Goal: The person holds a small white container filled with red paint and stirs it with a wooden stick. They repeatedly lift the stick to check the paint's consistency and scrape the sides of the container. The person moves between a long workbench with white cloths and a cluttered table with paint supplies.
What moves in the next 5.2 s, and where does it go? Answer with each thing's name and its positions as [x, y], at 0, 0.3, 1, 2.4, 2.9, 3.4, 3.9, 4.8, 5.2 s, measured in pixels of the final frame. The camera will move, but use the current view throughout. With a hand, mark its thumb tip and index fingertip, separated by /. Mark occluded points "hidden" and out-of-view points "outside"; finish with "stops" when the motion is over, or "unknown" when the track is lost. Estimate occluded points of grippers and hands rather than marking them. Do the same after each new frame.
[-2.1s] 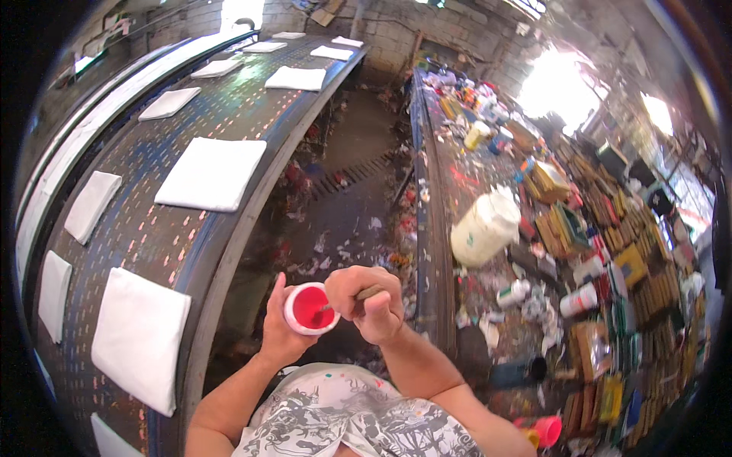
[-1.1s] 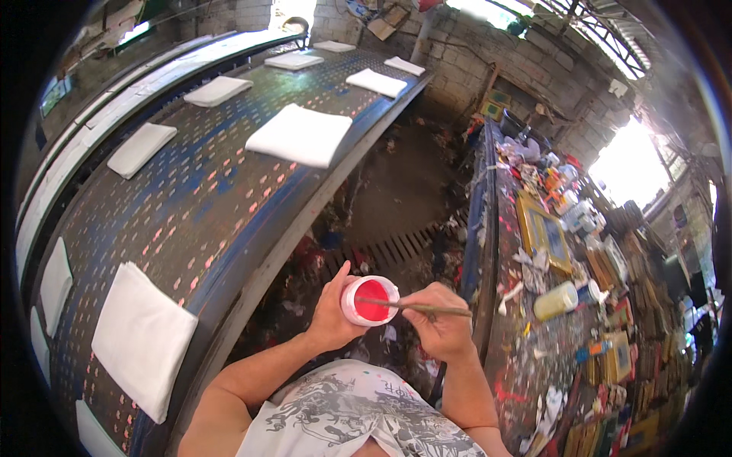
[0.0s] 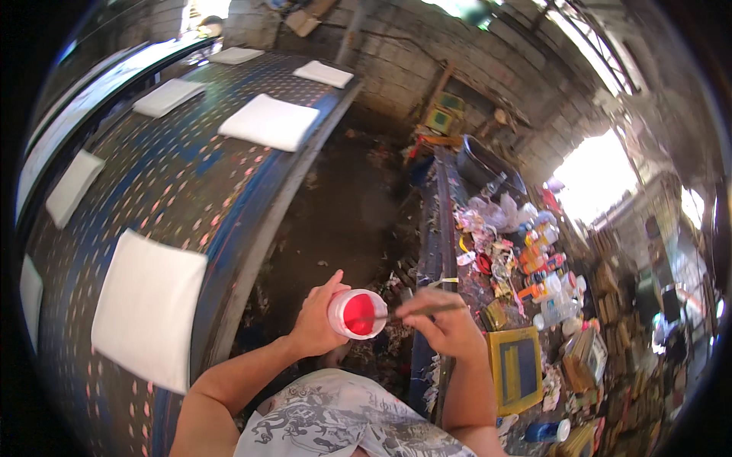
small white container of red paint: [357, 314] [368, 248] [478, 235] [481, 253] [481, 253] [478, 258] stops
wooden stirring stick: [414, 312] [413, 239] [512, 237] [490, 261] [496, 261] [491, 256] [475, 243] [486, 247] [486, 250]
left hand: [352, 333]/[338, 272] [361, 273]/[355, 212] [464, 251]/[485, 228] [462, 230]/[470, 234] [462, 221]/[473, 223] [445, 273]/[475, 279] [443, 277]/[473, 278] stops
right hand: [400, 321]/[395, 314] [405, 245]/[407, 237] [499, 227]/[506, 228] [484, 256]/[487, 255] [488, 255]/[493, 255] [484, 253]/[493, 250] [469, 245]/[480, 238] [484, 249]/[491, 242] [477, 247]/[484, 240]

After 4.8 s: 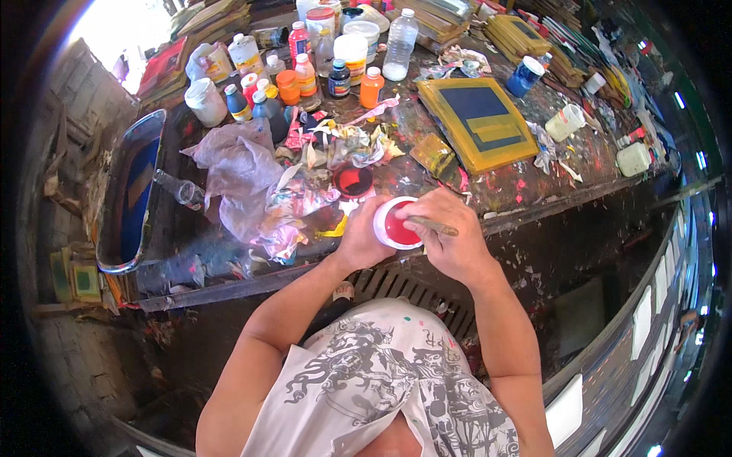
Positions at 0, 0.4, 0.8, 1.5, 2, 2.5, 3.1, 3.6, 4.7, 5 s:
small white container of red paint: [399, 223] [404, 218] [405, 221] [405, 228] [405, 228] [405, 228] [405, 231] [406, 231] [418, 225] [418, 229]
wooden stirring stick: [426, 224] [441, 227] [457, 218] [447, 256] [465, 245] [436, 270] [435, 266] [459, 253] [441, 289] [443, 294]
left hand: [410, 247]/[396, 202] [403, 239]/[392, 196] [405, 238]/[396, 197] [407, 243]/[396, 195] [406, 243]/[396, 197] [405, 244]/[395, 197] [403, 242]/[396, 198] [403, 243]/[395, 197] [408, 235]/[403, 184] [405, 236]/[404, 187]
right hand: [421, 223]/[413, 213] [425, 239]/[415, 230] [443, 230]/[428, 224] [442, 254]/[431, 251] [443, 251]/[433, 244] [431, 268]/[420, 260] [433, 264]/[422, 257] [439, 254]/[431, 249] [438, 291]/[424, 273] [449, 287]/[441, 271]

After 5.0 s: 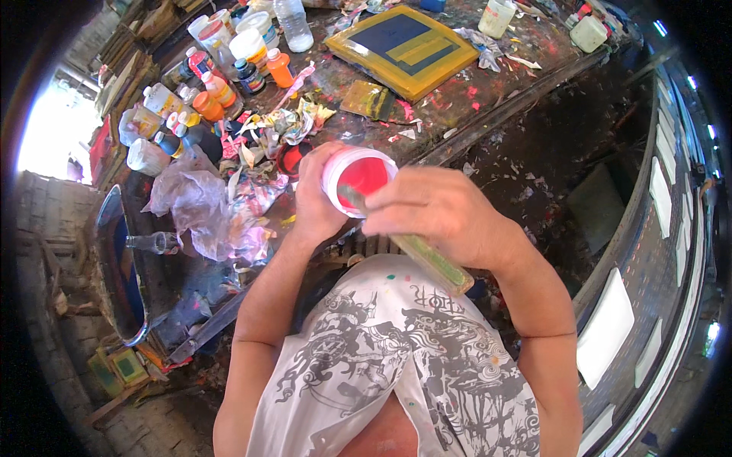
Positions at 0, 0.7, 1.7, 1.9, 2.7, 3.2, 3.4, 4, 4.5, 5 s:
small white container of red paint: [358, 181] [357, 182] [367, 186] [361, 186] [376, 193] [380, 186] [379, 189] [369, 185] [355, 197] [372, 204]
wooden stirring stick: [403, 238] [435, 194] [425, 211] [399, 226] [440, 204] [436, 236] [450, 225] [439, 214] [454, 201] [419, 258]
left hand: [365, 192]/[338, 146] [371, 193]/[331, 150] [374, 198]/[341, 152] [372, 201]/[339, 155] [383, 206]/[357, 158] [387, 198]/[362, 148] [385, 197]/[362, 149] [376, 195]/[343, 149] [362, 207]/[329, 164] [373, 209]/[350, 163]
right hand: [408, 227]/[388, 214] [407, 199]/[403, 194] [400, 215]/[387, 210] [401, 230]/[372, 216] [413, 219]/[400, 205] [428, 236]/[405, 223] [444, 219]/[425, 202] [414, 207]/[410, 203] [529, 203]/[523, 191] [402, 251]/[395, 236]

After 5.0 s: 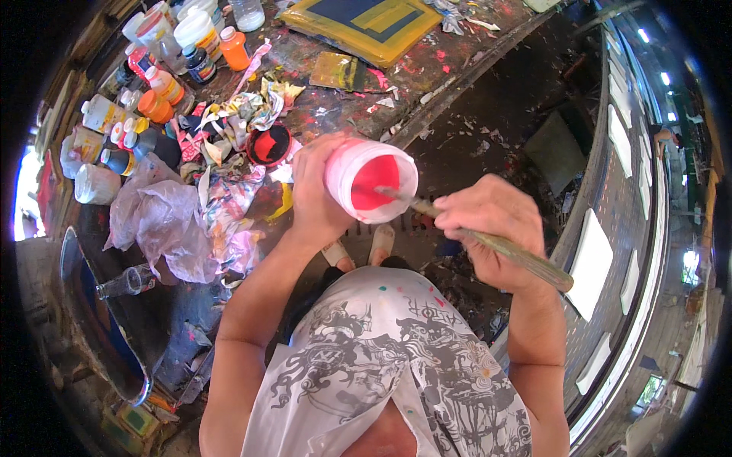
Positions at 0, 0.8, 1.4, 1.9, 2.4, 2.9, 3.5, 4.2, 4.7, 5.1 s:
small white container of red paint: [371, 181] [459, 158] [537, 141] [563, 137] [573, 110] [570, 90] [572, 73] hidden hidden [562, 46]
wooden stirring stick: [467, 231] [541, 154] [531, 140] [630, 149] [632, 100] [627, 88] [630, 82] [635, 91] [635, 88] [609, 63]
left hand: [369, 186]/[344, 140] [461, 181]/[462, 133] [536, 169]/[541, 137] [558, 152]/[565, 124] [567, 120]/[575, 97] [571, 102]/[573, 81] [578, 89]/[577, 72] [565, 95]/[571, 79] [588, 87]/[589, 76] [565, 60]/[563, 38]
right hand: [442, 227]/[441, 213] [540, 172]/[552, 155] [582, 197]/[588, 185] [634, 154]/[622, 142] [641, 108]/[626, 101] [634, 89]/[619, 88] [637, 83]/[621, 83] [642, 95]/[626, 91] [641, 90]/[628, 89] [606, 60]/[610, 61]

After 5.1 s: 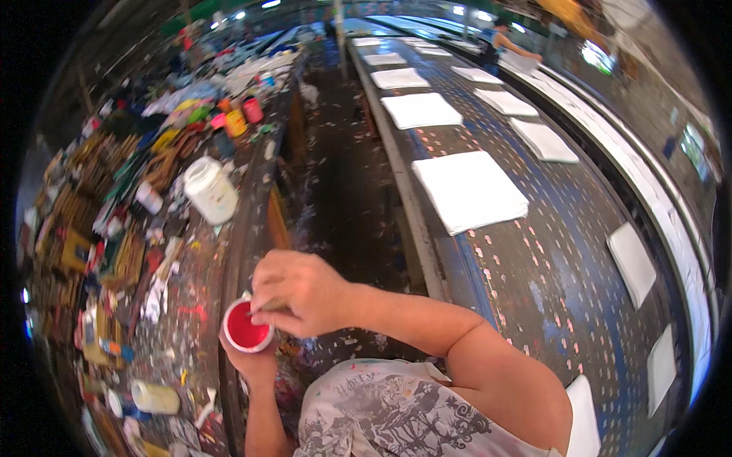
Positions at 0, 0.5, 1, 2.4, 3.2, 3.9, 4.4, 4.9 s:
small white container of red paint: [247, 324] [217, 386] [211, 406] [219, 404] [221, 404] [222, 404] [210, 402] [227, 374]
wooden stirring stick: [268, 307] [222, 389] [180, 401] [208, 413] [205, 407] [210, 416] [185, 409] hidden
left hand: [274, 328]/[234, 310] [228, 387]/[188, 384] [225, 411]/[189, 407] [232, 415]/[200, 404] [233, 415]/[201, 404] [234, 414]/[203, 404] [226, 404]/[188, 397] [249, 380]/[209, 362]
right hand: [258, 318]/[261, 309] [225, 395]/[212, 394] [191, 416]/[182, 420] [215, 417]/[207, 424] [213, 410]/[206, 416] [219, 416]/[211, 421] [191, 418]/[183, 415] [218, 401]/[210, 397]

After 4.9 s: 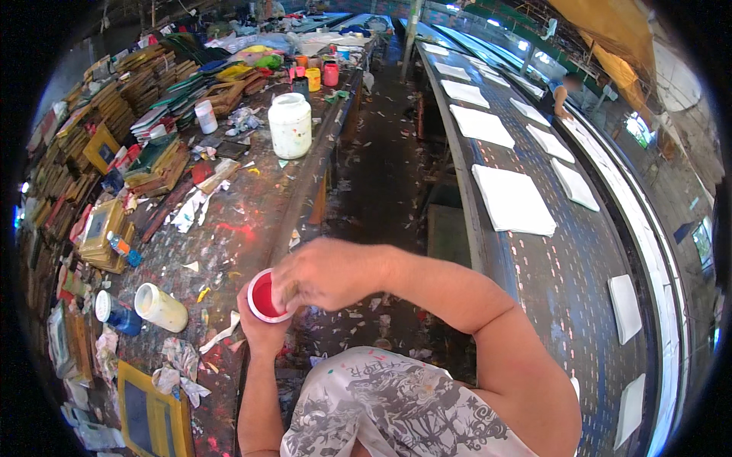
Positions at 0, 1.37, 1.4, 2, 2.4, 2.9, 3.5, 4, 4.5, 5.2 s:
small white container of red paint: [270, 296] [296, 309] [296, 310] [300, 312] [305, 314] [300, 317] [289, 321] [280, 313] [282, 313] [286, 294]
wooden stirring stick: hidden [326, 314] [328, 311] [336, 310] [327, 303] [337, 319] [335, 314] [343, 275] [343, 276] [337, 281]
left hand: [292, 308]/[254, 279] [311, 324]/[269, 298] [312, 324]/[270, 298] [314, 323]/[273, 296] [315, 326]/[277, 298] [311, 327]/[273, 298] [300, 321]/[257, 301] [293, 317]/[247, 301] [295, 319]/[250, 304] [308, 310]/[269, 285]
right hand: [291, 307]/[281, 302] [322, 312]/[310, 316] [326, 315]/[313, 319] [334, 322]/[317, 326] [323, 314]/[307, 316] [333, 334]/[315, 334] [331, 316]/[316, 314] [388, 235]/[378, 234] [399, 236]/[387, 231] [363, 322]/[354, 306]

